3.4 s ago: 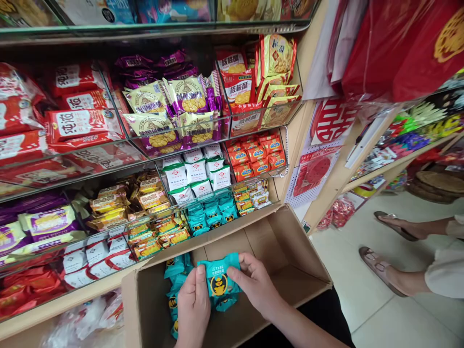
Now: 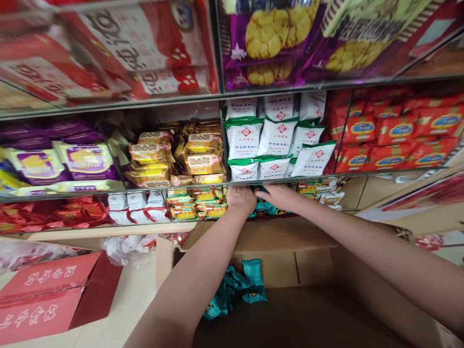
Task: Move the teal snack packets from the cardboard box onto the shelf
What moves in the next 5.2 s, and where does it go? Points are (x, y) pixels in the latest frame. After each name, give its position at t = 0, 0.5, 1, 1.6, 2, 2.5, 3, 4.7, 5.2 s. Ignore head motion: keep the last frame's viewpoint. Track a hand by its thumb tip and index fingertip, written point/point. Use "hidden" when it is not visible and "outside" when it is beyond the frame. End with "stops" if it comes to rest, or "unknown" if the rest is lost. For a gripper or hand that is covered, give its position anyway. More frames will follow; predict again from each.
teal snack packet: (252, 272) (252, 272) (268, 280) (298, 296) (289, 302) (296, 298) (307, 303) hidden hidden
right hand: (258, 190)/(257, 185) (263, 316)/(255, 289) unknown

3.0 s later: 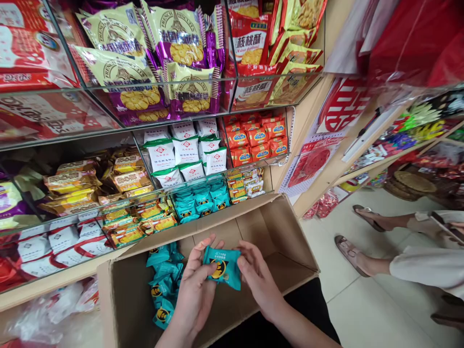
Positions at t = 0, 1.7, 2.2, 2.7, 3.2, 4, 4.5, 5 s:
teal snack packet: (201, 279) (201, 279) (201, 279) (201, 279) (201, 279) (208, 281) (220, 264) (230, 267)
left hand: (216, 264)/(210, 242) (146, 235)/(146, 243) (143, 235)/(142, 246) (143, 235)/(144, 244) (143, 235)/(144, 244) (141, 233)/(143, 240) (207, 250)/(208, 261) (212, 257)/(216, 270)

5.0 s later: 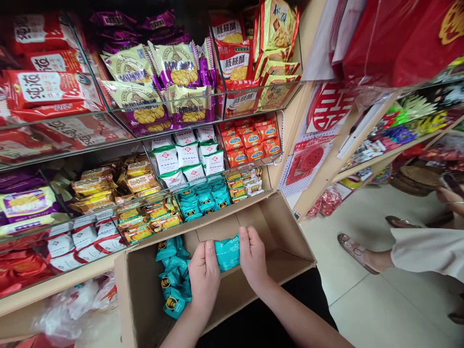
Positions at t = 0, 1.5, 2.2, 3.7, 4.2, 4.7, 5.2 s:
teal snack packet: (228, 253) (241, 205) (214, 190) hidden hidden hidden hidden
left hand: (211, 244)/(216, 255) (170, 233)/(169, 229) (154, 229)/(155, 232) (149, 232)/(152, 240) (149, 231)/(151, 241) (148, 230)/(151, 240) (150, 230)/(153, 238)
right hand: (243, 230)/(243, 245) (239, 213)/(242, 208) (213, 188)/(215, 188) unknown

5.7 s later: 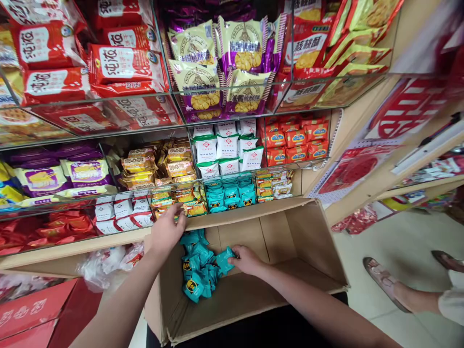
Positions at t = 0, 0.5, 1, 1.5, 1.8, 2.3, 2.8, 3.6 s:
teal snack packet: (225, 260) (245, 257) (245, 254) (251, 251) (249, 256) (253, 252) (250, 251) (245, 194)
left hand: (185, 216)/(184, 213) (235, 243)/(230, 239) (233, 243)/(231, 258) (235, 236)/(238, 246) (239, 241)/(237, 235) (248, 243)/(236, 227) (255, 253)/(252, 245) (192, 213)/(191, 212)
right hand: (231, 262)/(231, 261) (254, 247)/(256, 261) (258, 243)/(255, 253) (268, 248)/(260, 251) (254, 282)/(248, 271) (264, 256)/(262, 255) (266, 258)/(265, 269) (248, 200)/(248, 191)

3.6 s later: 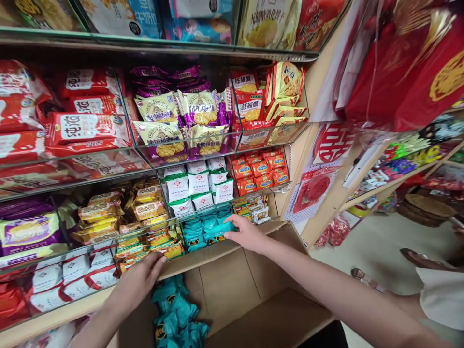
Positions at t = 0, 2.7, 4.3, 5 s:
left hand: (166, 260)/(166, 259) (159, 261)/(160, 271) stops

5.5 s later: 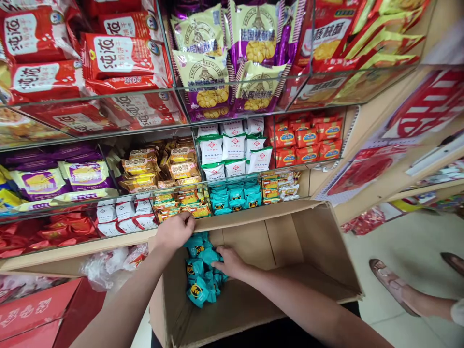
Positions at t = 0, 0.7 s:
teal snack packet: (211, 257) (264, 277)
left hand: (192, 219)/(189, 222) (262, 264)/(248, 240)
right hand: (213, 265)/(215, 257) (274, 254)/(272, 267)

